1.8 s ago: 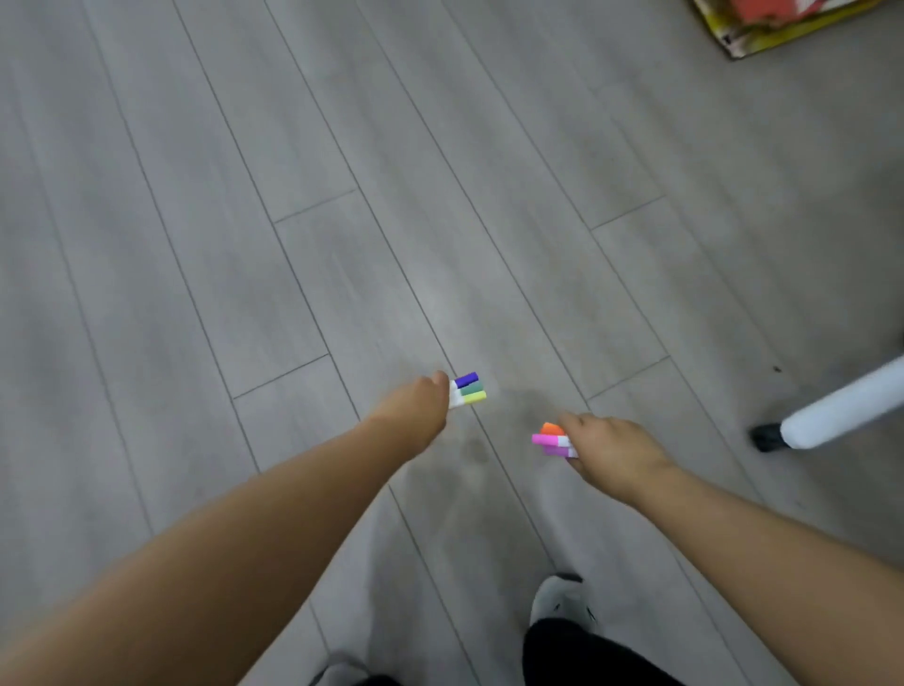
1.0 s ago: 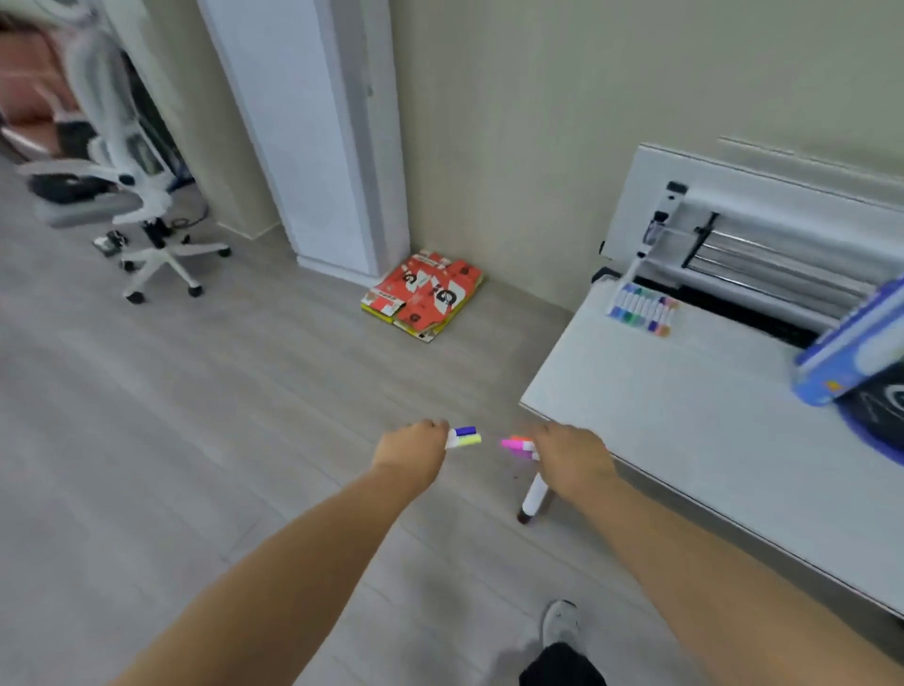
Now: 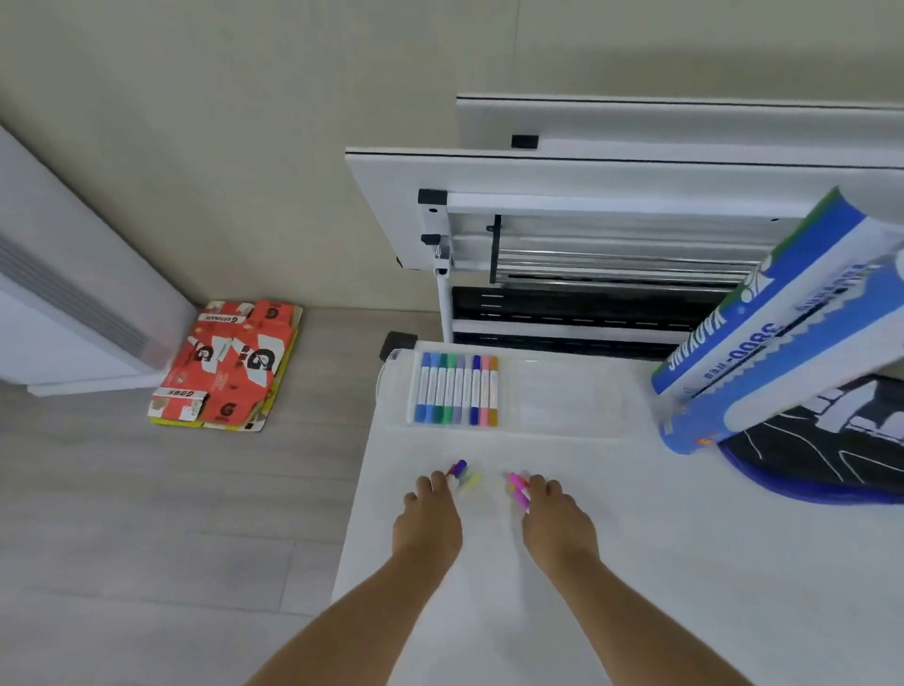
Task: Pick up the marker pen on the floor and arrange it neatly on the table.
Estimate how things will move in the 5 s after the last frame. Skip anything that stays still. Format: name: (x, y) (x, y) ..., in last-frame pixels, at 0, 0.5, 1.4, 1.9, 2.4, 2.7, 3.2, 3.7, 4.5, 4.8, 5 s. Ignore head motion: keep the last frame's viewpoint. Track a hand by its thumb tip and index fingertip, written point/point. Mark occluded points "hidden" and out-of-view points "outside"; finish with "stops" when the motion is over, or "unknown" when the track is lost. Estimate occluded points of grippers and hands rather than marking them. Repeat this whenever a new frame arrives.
black-capped marker: hidden (433, 502) (478, 431) (516, 391) stops
red-orange-capped marker: (552, 518) (535, 484) (536, 499) (536, 499) (536, 499) (536, 499) (537, 492) (524, 404) (518, 396) stops
light purple-capped marker: (467, 636) (512, 531) stops
pale yellow-capped marker: (460, 492) (480, 481) stops
indigo-capped marker: (451, 484) (471, 478) stops
left hand: (442, 513)/(437, 477) (450, 474)/(438, 461) (477, 438)/(469, 443) (471, 404)/(469, 370) (466, 410)/(462, 372) stops
right hand: (532, 507)/(532, 481) (494, 483)/(524, 460) (478, 434)/(477, 449) (523, 386)/(527, 401) (516, 383)/(517, 399) (515, 382)/(518, 394) (526, 471)/(534, 467) (523, 386)/(524, 403) (524, 383)/(529, 395) (510, 467)/(523, 482) (503, 508)/(522, 515)

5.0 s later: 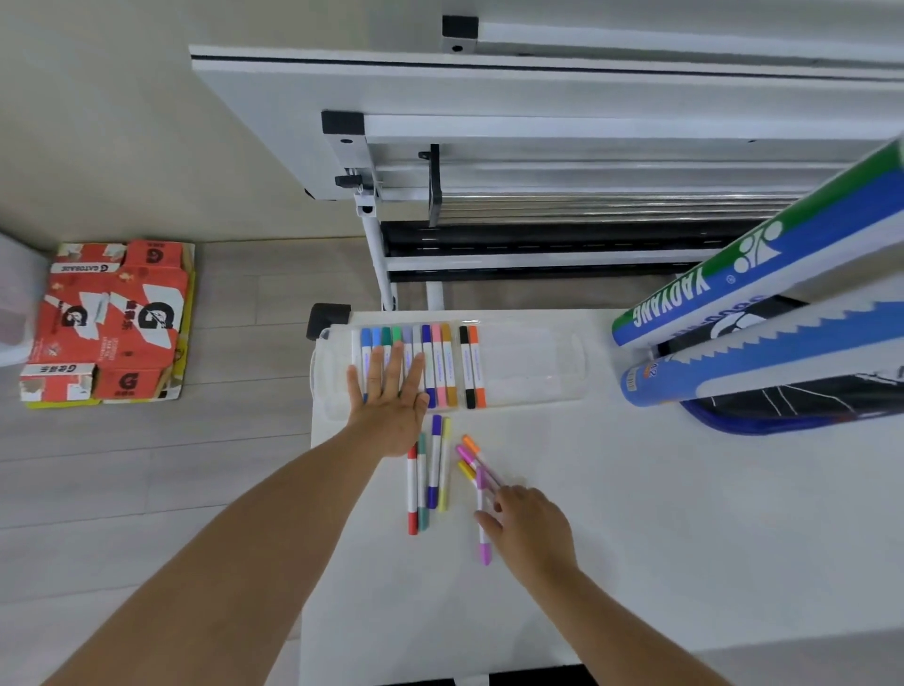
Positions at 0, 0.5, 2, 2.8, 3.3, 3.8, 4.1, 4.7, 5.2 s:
light purple-capped marker: (483, 518) (497, 417) (487, 365) stops
orange-capped marker: (492, 474) (492, 474) (490, 469) (503, 455) (506, 370) (497, 365) stops
pink-capped marker: (487, 480) (487, 480) (487, 480) (487, 480) (487, 480) (487, 480) (487, 480) (499, 442) (511, 365)
right hand: (476, 503)/(495, 501) (496, 419)/(497, 429) (490, 461)/(496, 465) (506, 457)/(516, 468) (512, 377)/(516, 394) (500, 362)/(510, 369) (495, 380)/(504, 392) (500, 453)/(518, 471) (505, 365)/(518, 381)

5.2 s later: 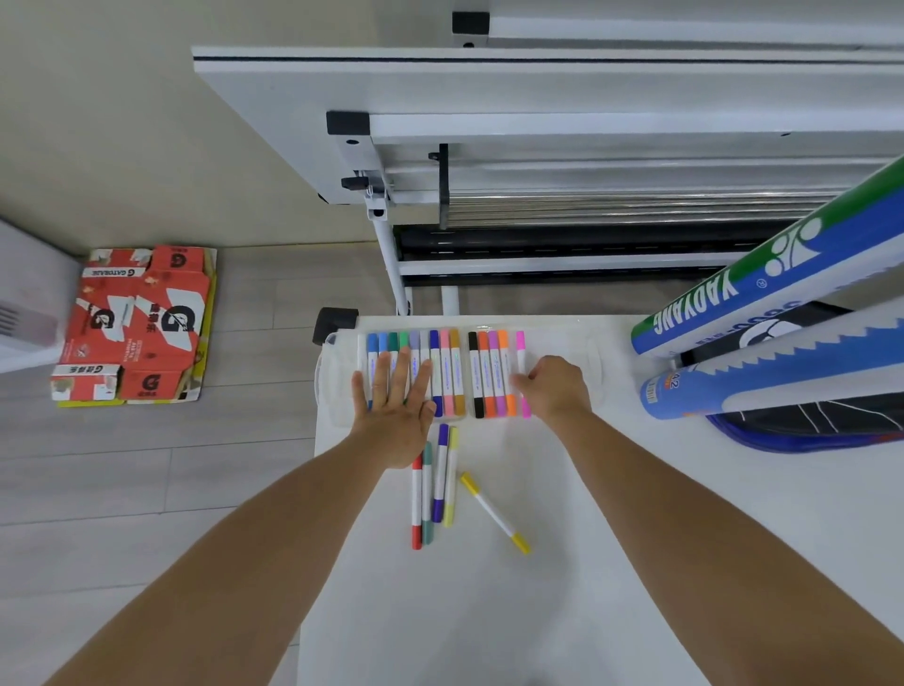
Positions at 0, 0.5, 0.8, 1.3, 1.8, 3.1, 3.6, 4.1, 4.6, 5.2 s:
golden yellow-capped marker: (496, 513) (496, 513) (496, 513) (496, 513) (493, 513) (528, 371) stops
pale yellow-capped marker: (452, 477) (452, 477) (452, 477) (452, 477) (452, 477) (452, 477) (452, 477) (462, 476) (468, 477) (540, 376)
right hand: (515, 373)/(529, 391) (525, 369)/(529, 389) (513, 362)/(521, 384) (523, 364)/(528, 380) (486, 526)/(506, 514) (527, 367)/(540, 379) (470, 408)/(487, 430) (465, 472)/(487, 482) (460, 460)/(475, 480) (534, 367)/(546, 384)

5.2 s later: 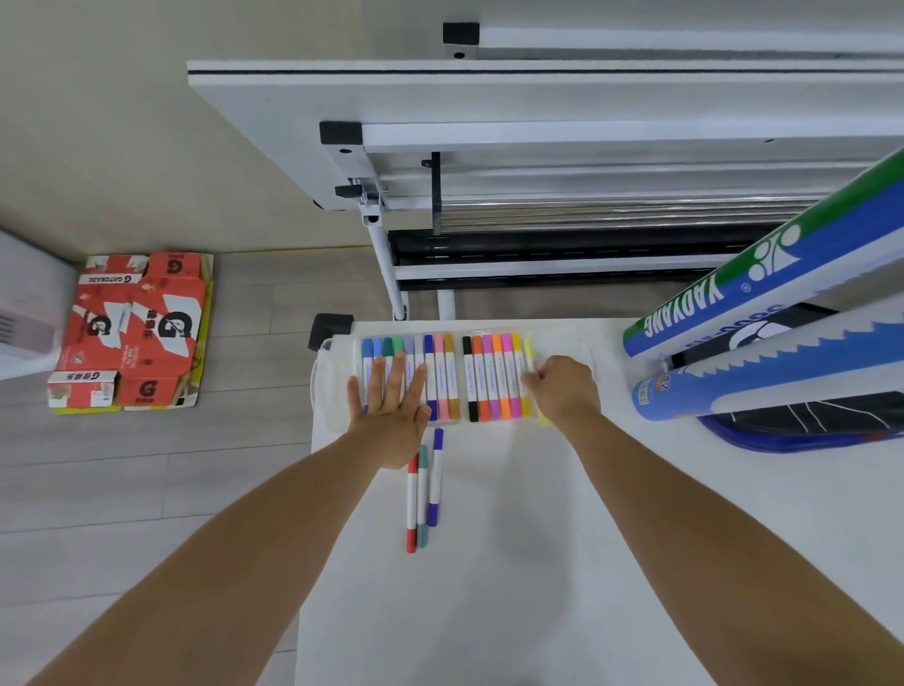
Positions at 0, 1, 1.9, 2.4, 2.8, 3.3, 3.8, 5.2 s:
indigo-capped marker: (435, 478) (435, 478) (447, 476) (457, 473) (540, 411) (540, 368) stops
right hand: (528, 371)/(540, 387) (535, 368)/(545, 382) (444, 475)/(464, 479) (444, 467)/(459, 475) (531, 409)/(542, 413) (530, 360)/(540, 374) (541, 362)/(552, 370) (420, 481)/(447, 489)

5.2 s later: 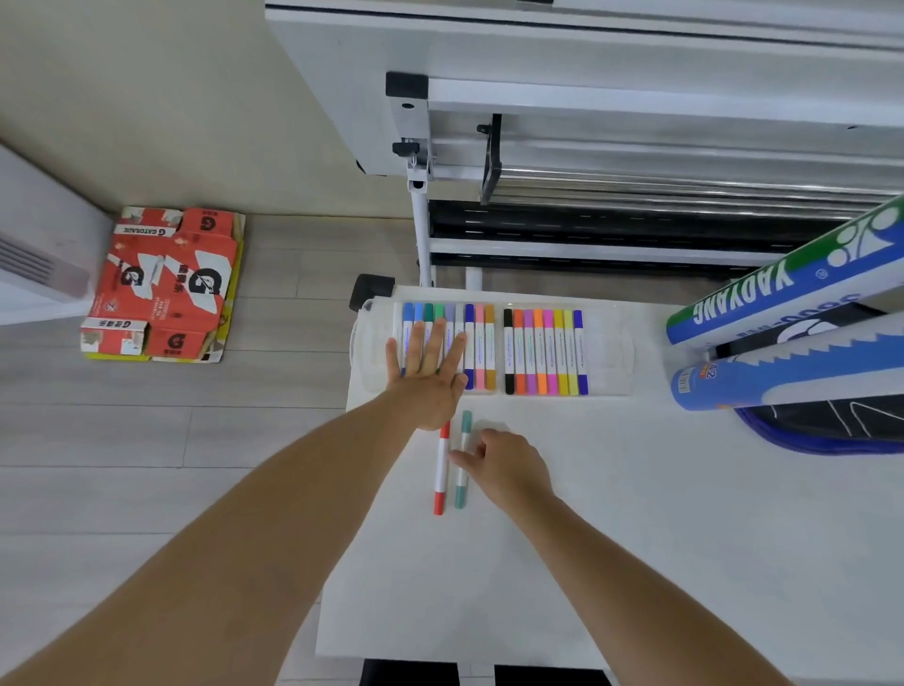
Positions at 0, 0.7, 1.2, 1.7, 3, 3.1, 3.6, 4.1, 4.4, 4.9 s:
teal-capped marker: (463, 460) (565, 394) (590, 354) stops
red-capped marker: (442, 467) (442, 467) (442, 467) (442, 467) (595, 382) (605, 369) (601, 352) (595, 356) (594, 354) (576, 414)
left hand: (460, 371)/(451, 330) (460, 373)/(451, 330) (461, 374)/(453, 330) (460, 373)/(452, 329) (493, 357)/(484, 314) (493, 357)/(484, 314) (495, 359)/(489, 313) (494, 360)/(488, 314) (494, 358)/(486, 313) (449, 408)/(448, 364)
right hand: (453, 447)/(478, 457) (566, 388)/(563, 393) (591, 344)/(594, 352) (589, 341)/(609, 359) (595, 376)/(596, 383) (609, 363)/(605, 370) (598, 344)/(611, 349) (598, 347)/(606, 355) (600, 343)/(617, 348) (606, 407)/(610, 411)

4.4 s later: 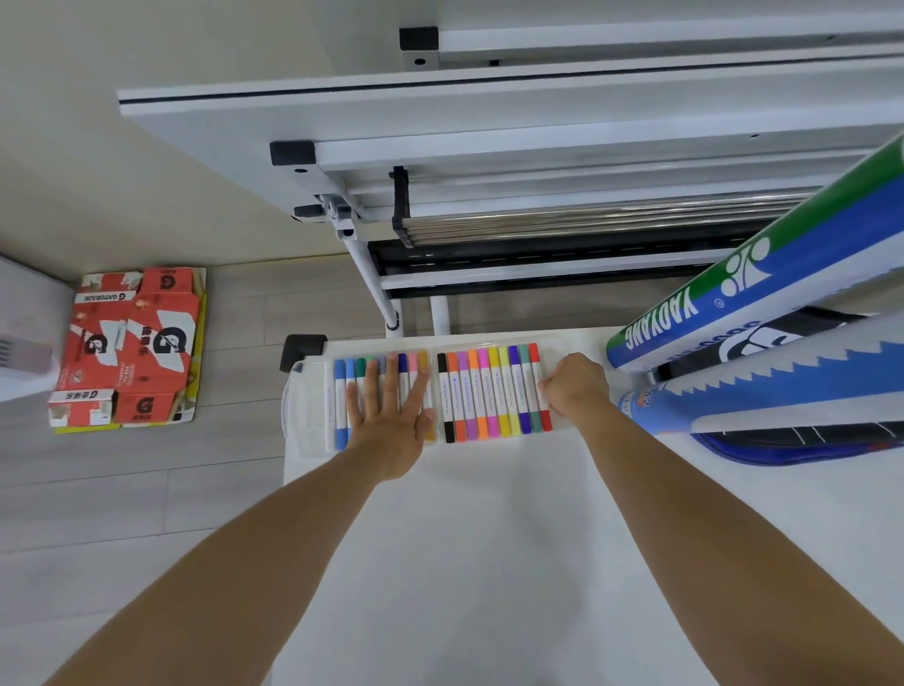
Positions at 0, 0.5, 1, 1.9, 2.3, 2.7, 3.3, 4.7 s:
clear plastic marker case: (436, 397) (436, 397) (436, 397) (414, 459) (483, 488) (481, 455) (479, 462) (415, 409)
red-capped marker: (540, 386) (527, 451) (527, 451) (527, 451) (527, 451) hidden hidden hidden
left hand: (430, 408)/(416, 363) (385, 469)/(381, 422) (319, 479)/(299, 432) (273, 443)/(267, 438) (500, 491)/(490, 409) (560, 519)/(545, 448) (481, 520)/(499, 455) (429, 460)/(429, 399)
right hand: (541, 375)/(559, 379) (549, 446)/(555, 448) (549, 464)/(574, 430) (561, 471)/(573, 463) (585, 483)/(579, 494) (630, 493)/(615, 501) (572, 452)/(564, 458) (498, 450)/(493, 459)

